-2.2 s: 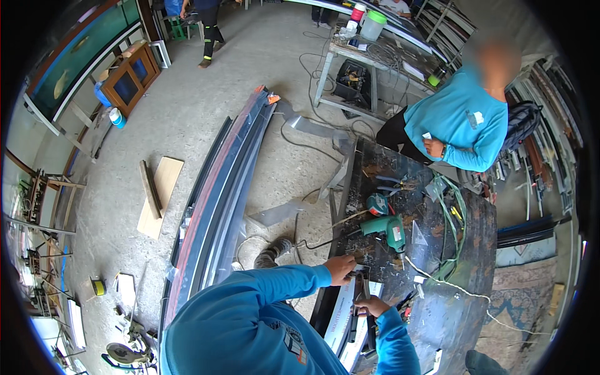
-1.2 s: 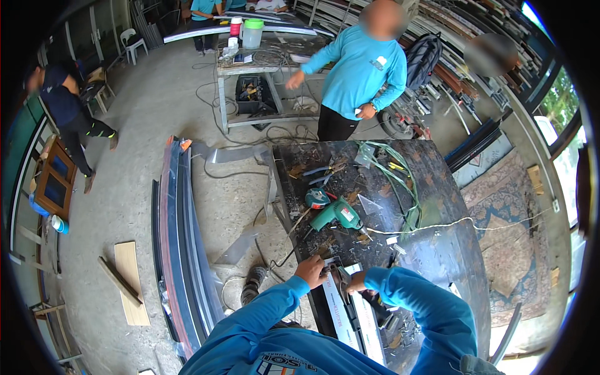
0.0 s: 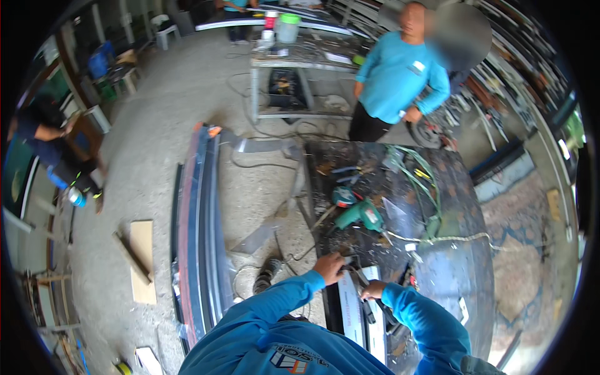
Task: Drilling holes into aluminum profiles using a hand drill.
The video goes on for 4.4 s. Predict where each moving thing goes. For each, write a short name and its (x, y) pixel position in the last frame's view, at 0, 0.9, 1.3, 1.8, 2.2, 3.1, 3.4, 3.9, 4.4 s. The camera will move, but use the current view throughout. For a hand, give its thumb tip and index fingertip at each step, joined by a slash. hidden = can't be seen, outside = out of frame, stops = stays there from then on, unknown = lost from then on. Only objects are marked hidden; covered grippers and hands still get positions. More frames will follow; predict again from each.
silver hand riveter with black handles: (361, 284) (358, 277) (399, 287) (408, 305) (404, 301) (403, 293) stops
left hand: (343, 274)/(342, 263) (376, 322)/(367, 315) (349, 288)/(358, 270) (340, 278)/(359, 256) (334, 271)/(364, 261) (331, 268)/(339, 260) (332, 270)/(336, 264) (342, 272)/(342, 266) (342, 263)/(340, 258)
right hand: (360, 299)/(361, 299) (343, 286)/(352, 296) (385, 304)/(385, 302) (413, 327)/(411, 315) (398, 316)/(407, 309) (330, 281)/(343, 277) (331, 286)/(346, 281) (335, 287)/(352, 279) (335, 286)/(348, 272)

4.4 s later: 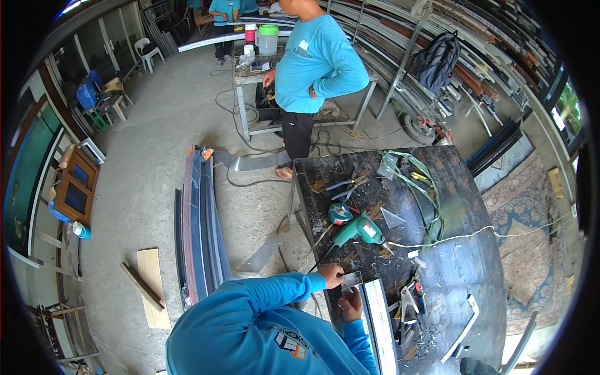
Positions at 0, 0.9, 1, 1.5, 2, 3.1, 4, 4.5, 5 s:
small aluminum angle bracket: hidden hidden hidden hidden (394, 307) (394, 307) (382, 299) (374, 294) (370, 293)
left hand: (345, 279)/(342, 273) (341, 286)/(341, 269) (341, 286)/(340, 269) (341, 286)/(340, 269) (337, 299)/(341, 282) (312, 307)/(312, 318) (359, 256)/(358, 252) (368, 257)/(372, 250) (349, 198)/(351, 194)
right hand: (340, 301)/(352, 286) (343, 297)/(356, 281) (343, 298)/(356, 281) (341, 300)/(353, 283) (335, 300)/(343, 290) (355, 338)/(376, 334) (380, 301)/(388, 297) (375, 300)/(376, 293) (373, 298)/(374, 291)

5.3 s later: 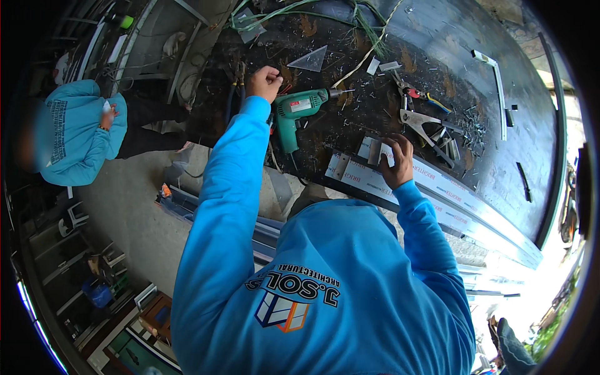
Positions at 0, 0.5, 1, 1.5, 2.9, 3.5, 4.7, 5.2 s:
green electric drill: (297, 106) (297, 106) (297, 106) (297, 106) (297, 106) (297, 106) (298, 113) (412, 194)
silver hand riveter with black handles: (419, 123) (419, 123) (419, 123) (424, 117) (471, 151) stops
small aluminum angle bracket: (374, 152) (374, 152) (374, 152) (374, 152) (390, 141) (370, 150) (375, 145) (374, 145)
left hand: (278, 78)/(273, 74) (265, 107)/(263, 101) (309, 126)/(307, 100) (347, 158)/(348, 146) (373, 156)/(362, 130) (376, 165)/(364, 143) (300, 131)/(291, 97) (357, 176)/(344, 167)
right hand: (387, 157)/(386, 140) (397, 174)/(400, 162) (393, 144)/(393, 134) (433, 141)/(434, 133) (399, 153)/(394, 146) (380, 158)/(371, 150) (326, 140)/(325, 123) (436, 187)/(402, 187)

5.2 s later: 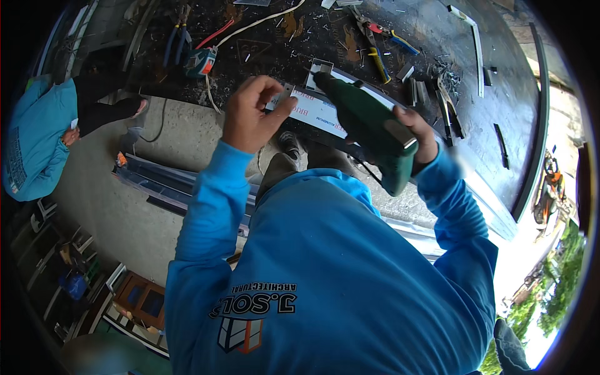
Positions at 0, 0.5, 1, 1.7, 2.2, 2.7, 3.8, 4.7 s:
green electric drill: (370, 122) (427, 142) (433, 135) (426, 126) (423, 117) (423, 111) (438, 120) (410, 72)
left hand: (297, 98)/(282, 88) (326, 91)/(319, 79) (325, 91)/(317, 78) (326, 90)/(319, 81) (329, 92)/(322, 91) (330, 91)/(324, 90) (314, 76)/(297, 62) (141, 104)/(133, 97)
right hand: (402, 106)/(357, 113) (444, 171)/(419, 127) (453, 159)/(437, 113) (445, 150)/(432, 109) (447, 145)/(427, 101) (438, 123)/(426, 93) (456, 153)/(443, 99) (400, 68)/(419, 52)

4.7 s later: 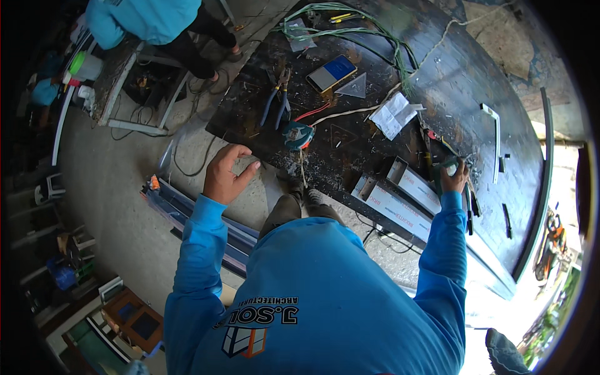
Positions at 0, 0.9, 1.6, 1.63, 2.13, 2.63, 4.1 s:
left hand: (257, 164)/(248, 153) (148, 212)/(143, 208) (147, 213)/(152, 223) (149, 215)/(155, 225) (118, 199)/(125, 204) (82, 224)/(84, 226) (61, 252)/(63, 252)
right hand: (442, 167)/(458, 155) (185, 172)/(180, 168) (105, 147)/(103, 147) (101, 150)/(99, 150) (84, 166)/(84, 167) (89, 170)/(89, 170) (70, 237)/(71, 237)

